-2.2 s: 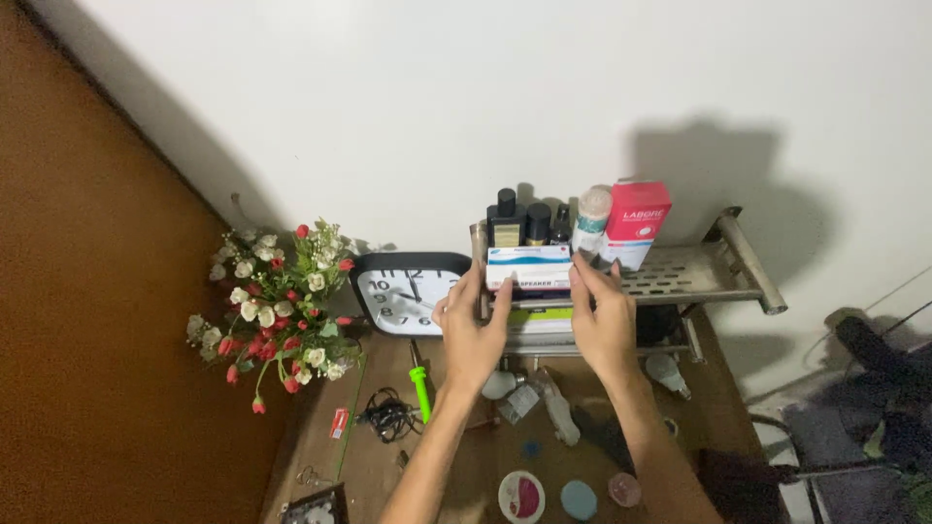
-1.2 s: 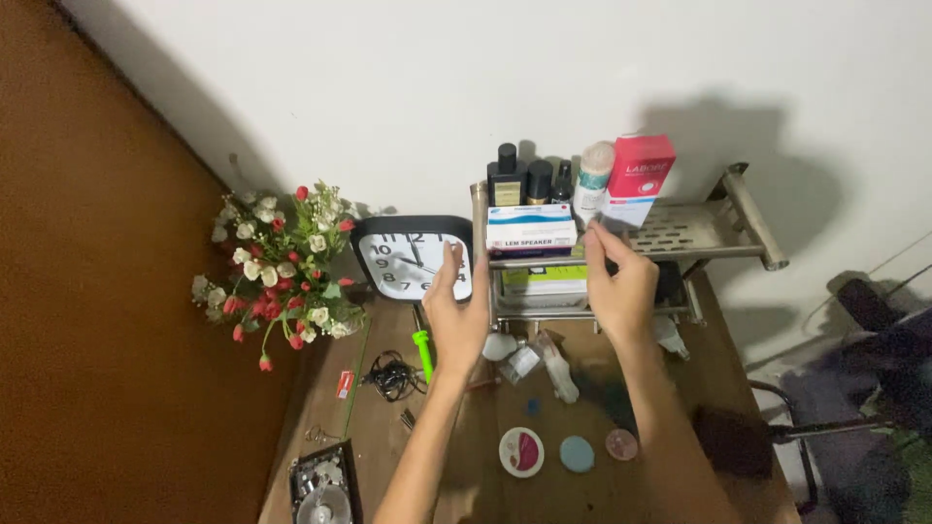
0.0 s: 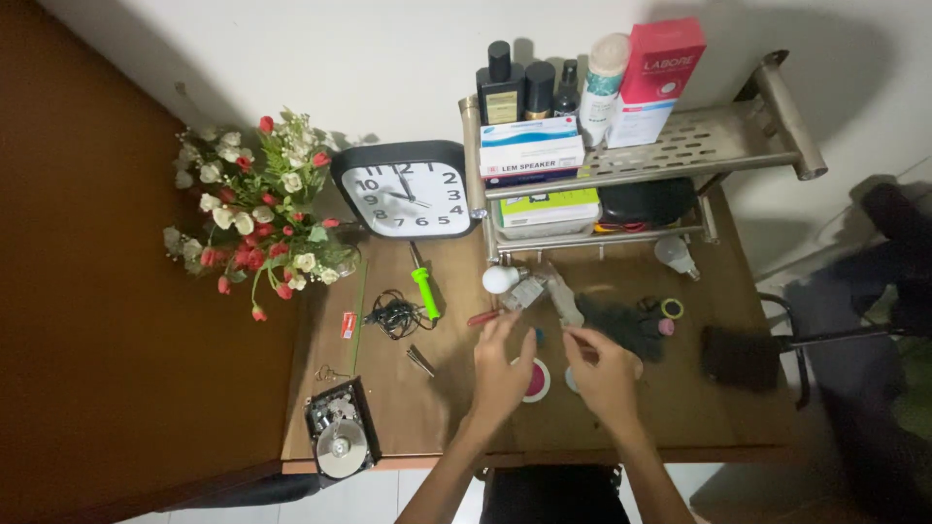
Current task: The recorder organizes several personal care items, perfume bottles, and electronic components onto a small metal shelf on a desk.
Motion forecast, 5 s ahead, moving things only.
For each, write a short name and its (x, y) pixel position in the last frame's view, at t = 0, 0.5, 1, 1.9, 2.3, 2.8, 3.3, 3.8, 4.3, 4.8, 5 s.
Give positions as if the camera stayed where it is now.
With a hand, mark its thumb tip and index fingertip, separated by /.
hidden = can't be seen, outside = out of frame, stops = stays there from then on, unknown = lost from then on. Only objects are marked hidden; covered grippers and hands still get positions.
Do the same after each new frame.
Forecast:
white cream jar with pink label: (533, 380) (533, 380) (527, 372) (521, 376) (519, 385) (564, 368) (648, 326) (728, 250) (757, 92) (730, 104) (723, 106)
left hand: (530, 333)/(520, 311) (531, 342)/(524, 323) (522, 370)/(507, 351) (518, 378)/(501, 364) (521, 389)/(508, 365) (556, 370)/(544, 340) (617, 334)/(612, 300) (677, 259)/(671, 222) (720, 147)/(701, 115) (728, 141)/(723, 131) (717, 146)/(724, 133)
right hand: (568, 338)/(569, 325) (582, 343)/(582, 329) (540, 370)/(551, 354) (531, 381)/(538, 356) (528, 397)/(536, 363) (556, 394)/(575, 333) (619, 352)/(670, 302) (685, 286)/(750, 213) (710, 148)/(774, 68) (697, 154)/(733, 96) (696, 153)/(725, 99)

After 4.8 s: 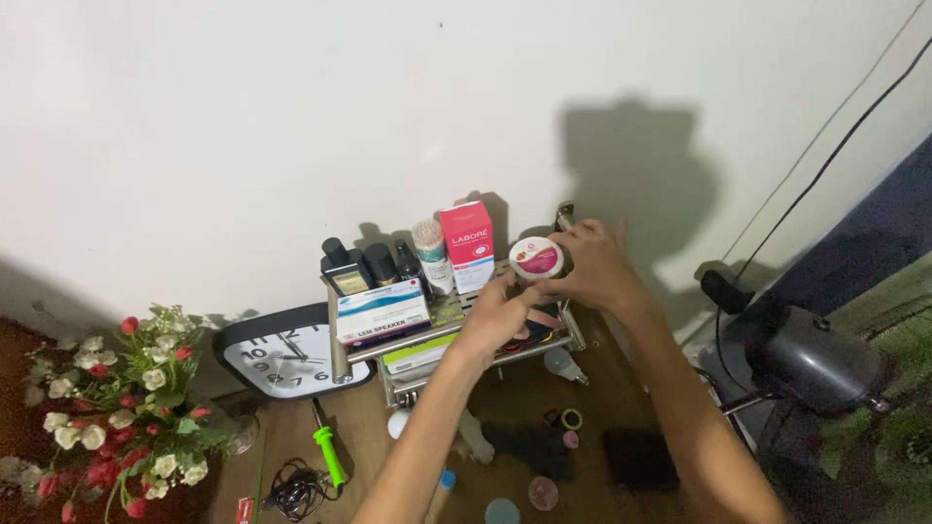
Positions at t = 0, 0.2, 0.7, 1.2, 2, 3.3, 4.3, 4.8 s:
white cream jar with pink label: (536, 259) (534, 260) (527, 265) (526, 266) (522, 277) stops
light blue round jar: (502, 512) (502, 512) (502, 512) (502, 512) (502, 512) (507, 516) (516, 435) (511, 401)
left hand: (542, 288)/(542, 276) (536, 292)/(543, 278) (539, 299)/(530, 274) (554, 308)/(524, 274) (558, 321)/(522, 280) outside/(494, 501) (502, 438)/(497, 409) (494, 406)/(495, 385)
right hand: (534, 293)/(549, 243) (534, 291)/(546, 245) (528, 286)/(544, 250) (532, 279)/(543, 254) (541, 261)/(550, 243) (521, 517)/(522, 497) (520, 473)/(512, 407) (508, 444)/(525, 381)

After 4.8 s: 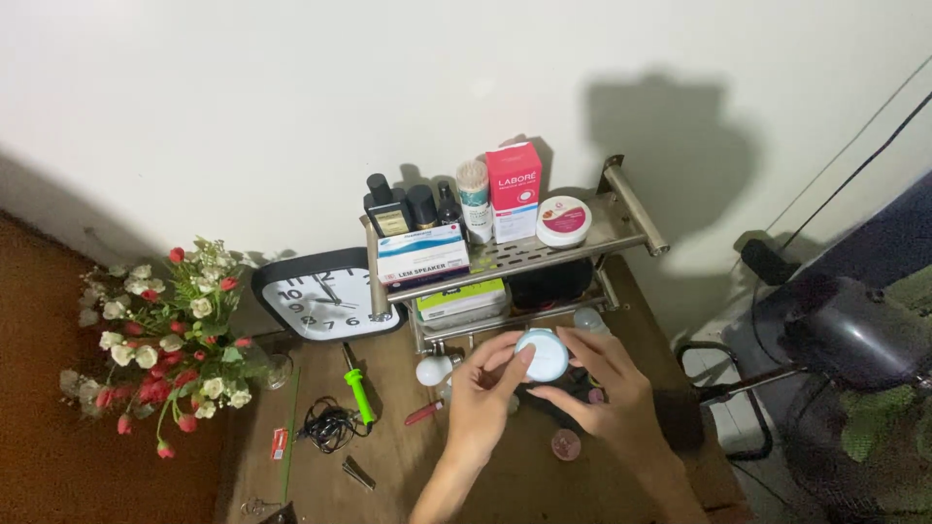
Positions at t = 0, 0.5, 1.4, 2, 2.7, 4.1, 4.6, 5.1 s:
light blue round jar: (542, 355) (563, 269) (567, 220) (568, 228) stops
small pink round jar: (565, 444) (565, 444) (565, 444) (565, 444) (565, 444) (582, 430) (574, 398) (585, 276)
left hand: (528, 356)/(528, 337) (551, 283)/(540, 250) (584, 265)/(558, 232) (582, 292)/(568, 241) (549, 447)/(546, 425) (574, 431)/(571, 409) (560, 388)/(564, 368) (577, 296)/(566, 265)
right hand: (540, 393)/(562, 332) (565, 301)/(583, 242) (571, 240)/(572, 200) (582, 262)/(594, 211) (596, 417)/(597, 403) (575, 448)/(600, 421) (566, 418)/(598, 373) (575, 305)/(595, 253)

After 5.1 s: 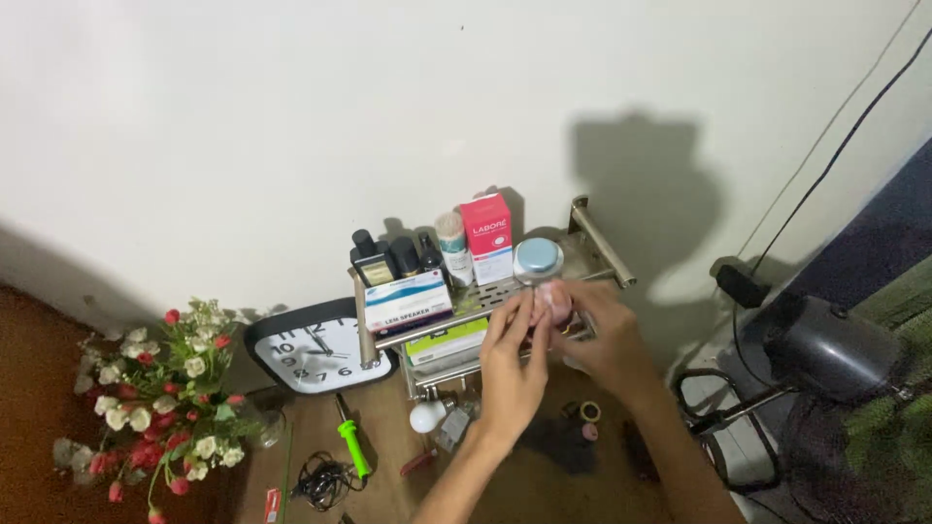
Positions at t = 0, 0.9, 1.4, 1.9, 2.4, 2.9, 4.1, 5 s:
small pink round jar: (552, 303) (544, 237) (545, 240) (549, 237) (545, 244) stops
tiny jar with blue cap: (473, 466) (473, 466) (473, 466) (473, 466) (473, 466) (473, 466) (541, 340) (549, 219)
left hand: (545, 322)/(533, 293) (562, 303)/(545, 237) (558, 303)/(545, 237) (550, 312)/(542, 245) (474, 399)/(464, 374) (472, 509)/(460, 463) (534, 376)/(537, 337) (535, 283)/(560, 208)
right hand: (547, 330)/(561, 280) (544, 260)/(552, 210) (539, 265)/(554, 212) (542, 267)/(557, 214) (525, 346)/(525, 331) (487, 486)/(476, 453) (535, 368)/(549, 327) (553, 244)/(557, 216)

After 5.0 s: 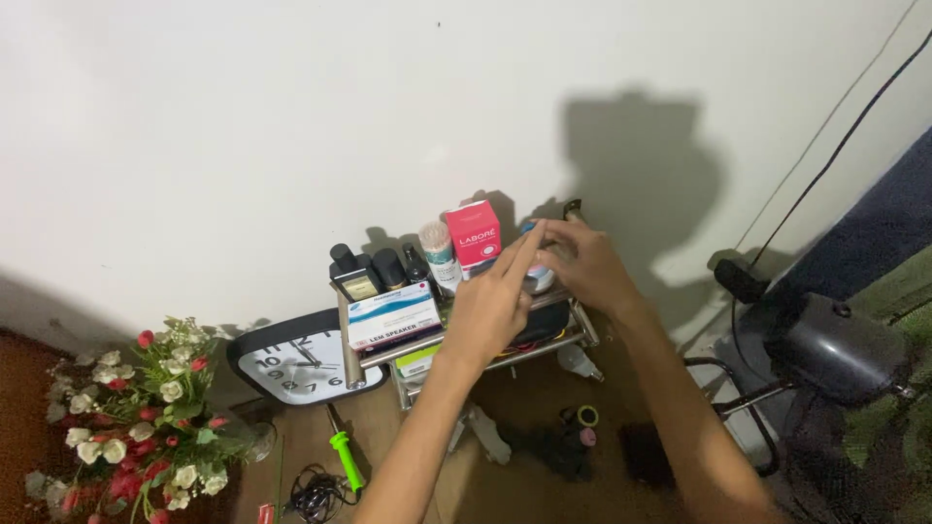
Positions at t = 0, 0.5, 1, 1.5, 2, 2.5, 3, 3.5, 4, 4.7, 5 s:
tape roll with yellow rim: (587, 411) (587, 411) (587, 411) (587, 411) (587, 412) (591, 403) (588, 421) (552, 446) (537, 467) (527, 452) (530, 421)
left hand: (517, 297)/(538, 222) (518, 300)/(533, 226) (584, 419)/(590, 381) (577, 443)/(571, 412) (590, 421)/(588, 401) (592, 433)/(584, 393) (595, 434)/(583, 403) (542, 441)/(544, 425) (522, 459)/(530, 445) (509, 446)/(520, 431) (503, 422)/(520, 407)
right hand: (535, 255)/(538, 225) (532, 265)/(544, 217) (591, 369)/(594, 351) (608, 444)/(606, 434) (599, 418)/(604, 407) (593, 418)/(600, 393) (582, 428)/(590, 403) (549, 467)/(563, 420) (531, 488)/(535, 449) (523, 475)/(535, 439) (527, 443)/(541, 408)

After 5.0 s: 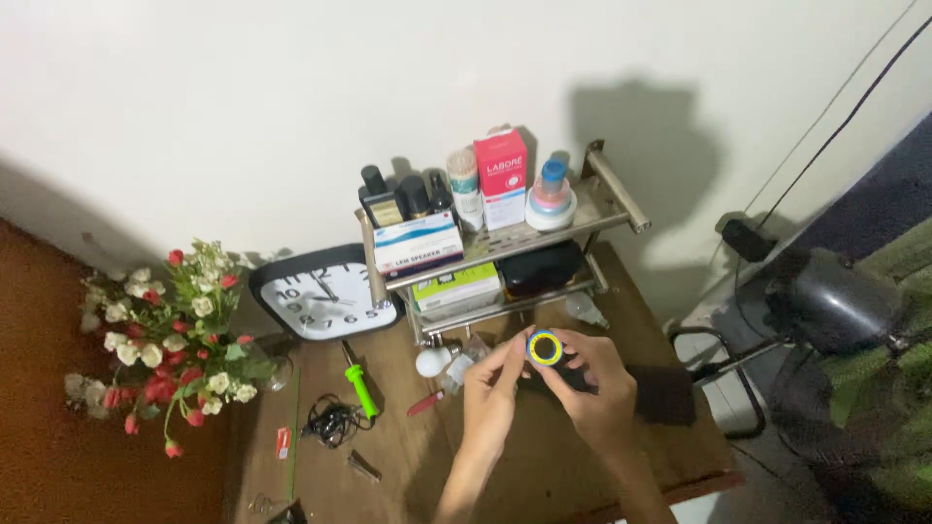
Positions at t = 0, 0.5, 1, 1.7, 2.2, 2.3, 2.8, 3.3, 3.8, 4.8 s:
tape roll with yellow rim: (545, 348) (548, 299) (573, 194) (561, 156) (559, 155) (559, 156) (571, 146) (567, 168) (564, 181) (565, 169)
left hand: (520, 346)/(536, 335) (541, 317)/(533, 291) (551, 242)/(539, 207) (566, 199)/(552, 178) (556, 191)/(553, 191) (559, 191)/(555, 188) (564, 186)/(554, 180) (559, 175)/(548, 157) (562, 178)/(552, 159) (571, 172)/(561, 149)
right hand: (543, 365)/(559, 332) (541, 327)/(566, 277) (564, 222)/(589, 184) (552, 176)/(566, 150) (552, 177)/(563, 147) (549, 179)/(565, 145) (562, 166)/(574, 140) (559, 188)/(570, 161) (553, 201)/(567, 156) (553, 191)/(571, 134)

